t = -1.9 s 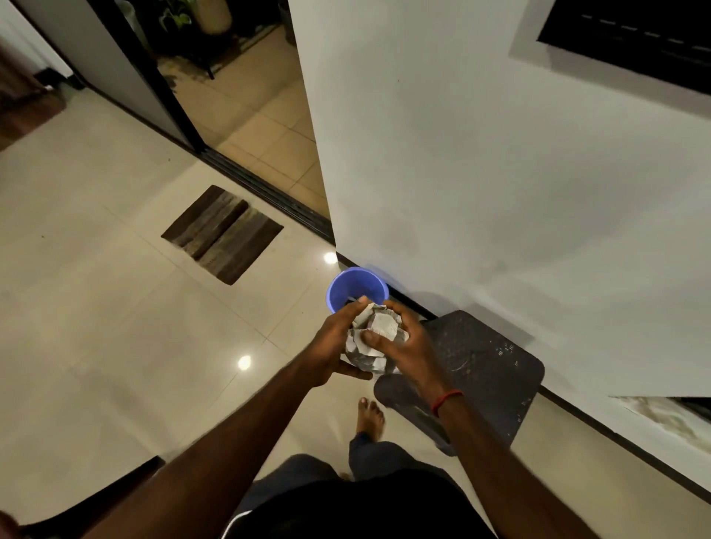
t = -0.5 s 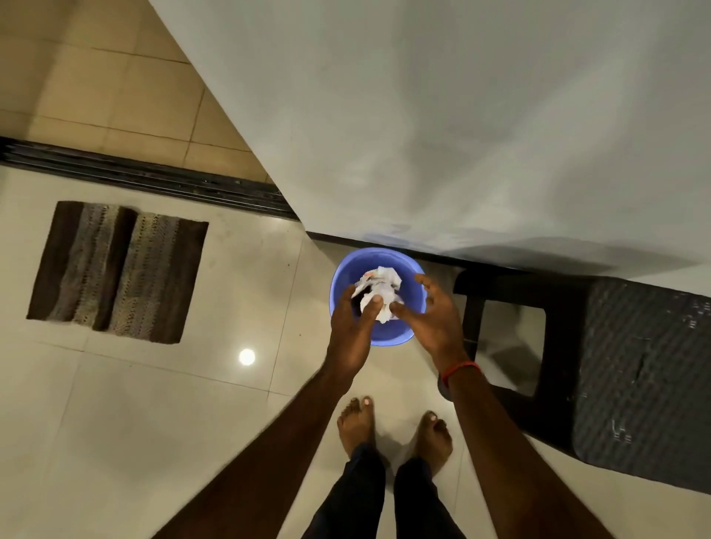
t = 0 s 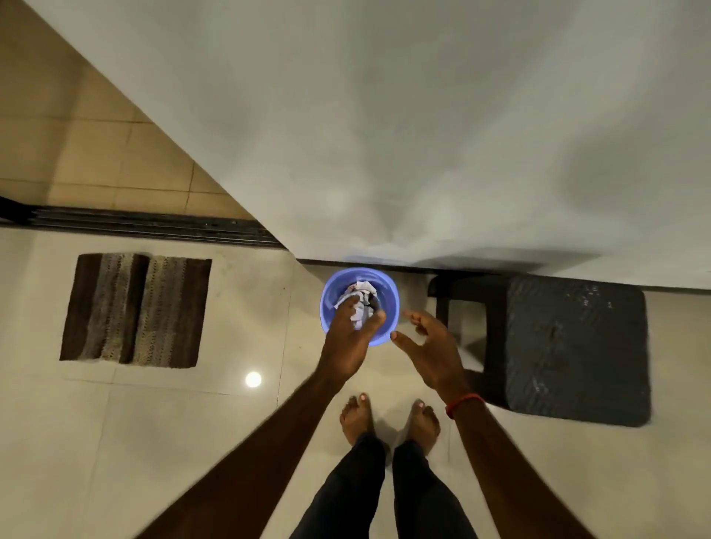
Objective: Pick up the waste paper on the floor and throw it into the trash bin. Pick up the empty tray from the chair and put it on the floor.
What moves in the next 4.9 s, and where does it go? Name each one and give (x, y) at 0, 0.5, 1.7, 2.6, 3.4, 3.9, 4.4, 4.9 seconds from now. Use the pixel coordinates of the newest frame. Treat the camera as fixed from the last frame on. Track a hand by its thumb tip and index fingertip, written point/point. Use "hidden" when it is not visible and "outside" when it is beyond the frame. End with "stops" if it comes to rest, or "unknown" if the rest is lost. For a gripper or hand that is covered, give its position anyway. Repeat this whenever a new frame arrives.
left hand: (380, 315)/(372, 301) (443, 325)/(424, 295) outside outside unknown
right hand: (393, 336)/(403, 315) (458, 373)/(487, 337) outside outside unknown

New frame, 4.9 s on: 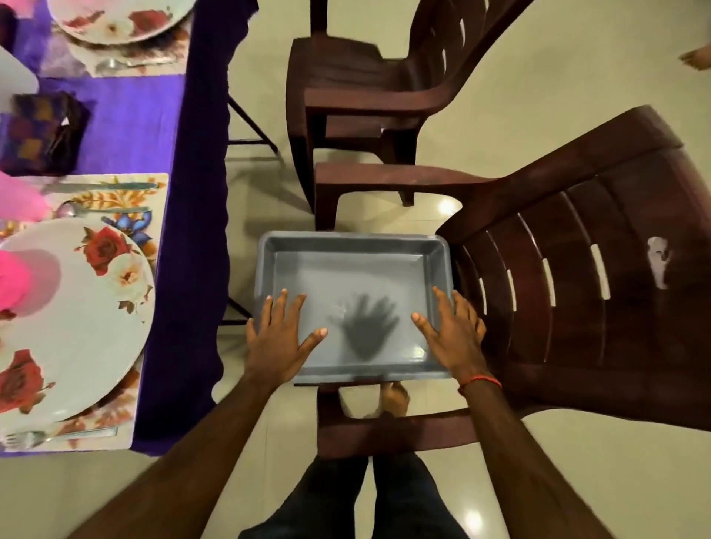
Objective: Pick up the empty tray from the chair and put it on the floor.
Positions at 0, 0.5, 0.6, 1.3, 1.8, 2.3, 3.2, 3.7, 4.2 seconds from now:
gray plastic tray: (354, 307) (354, 307) (356, 309) (361, 308) (358, 337) (339, 366) outside outside outside
left hand: (324, 328)/(300, 294) (308, 306)/(276, 280) (307, 306)/(273, 280) (286, 295)/(249, 280) (238, 311)/(198, 293) (143, 356)/(129, 340) outside outside outside
right hand: (415, 312)/(438, 287) (416, 296)/(435, 278) (418, 299)/(436, 279) (448, 306)/(454, 281) (506, 322)/(512, 271) (506, 307)/(521, 257) (293, 400)/(261, 360) outside outside

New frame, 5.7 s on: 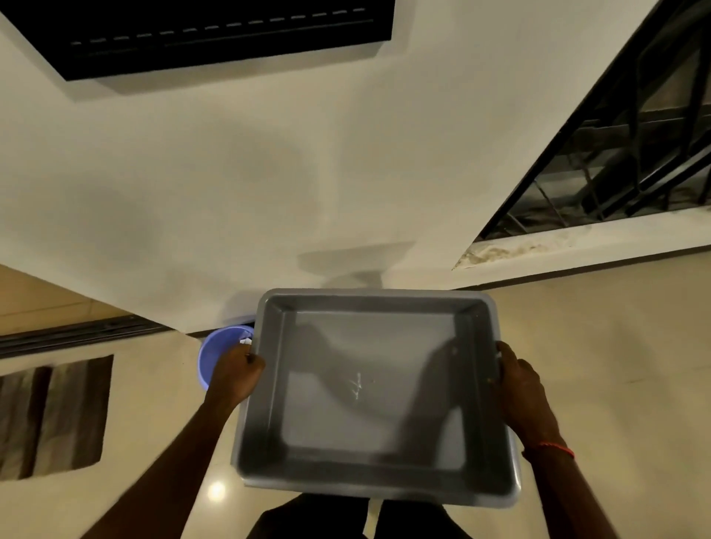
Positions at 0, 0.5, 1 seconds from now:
gray plastic tray: (375, 393) (374, 347) (373, 340)
left hand: (253, 363)/(254, 370) (268, 340)/(270, 340) (285, 344)/(283, 343)
right hand: (479, 382)/(489, 349) (442, 324)/(455, 298) (434, 310)/(443, 291)

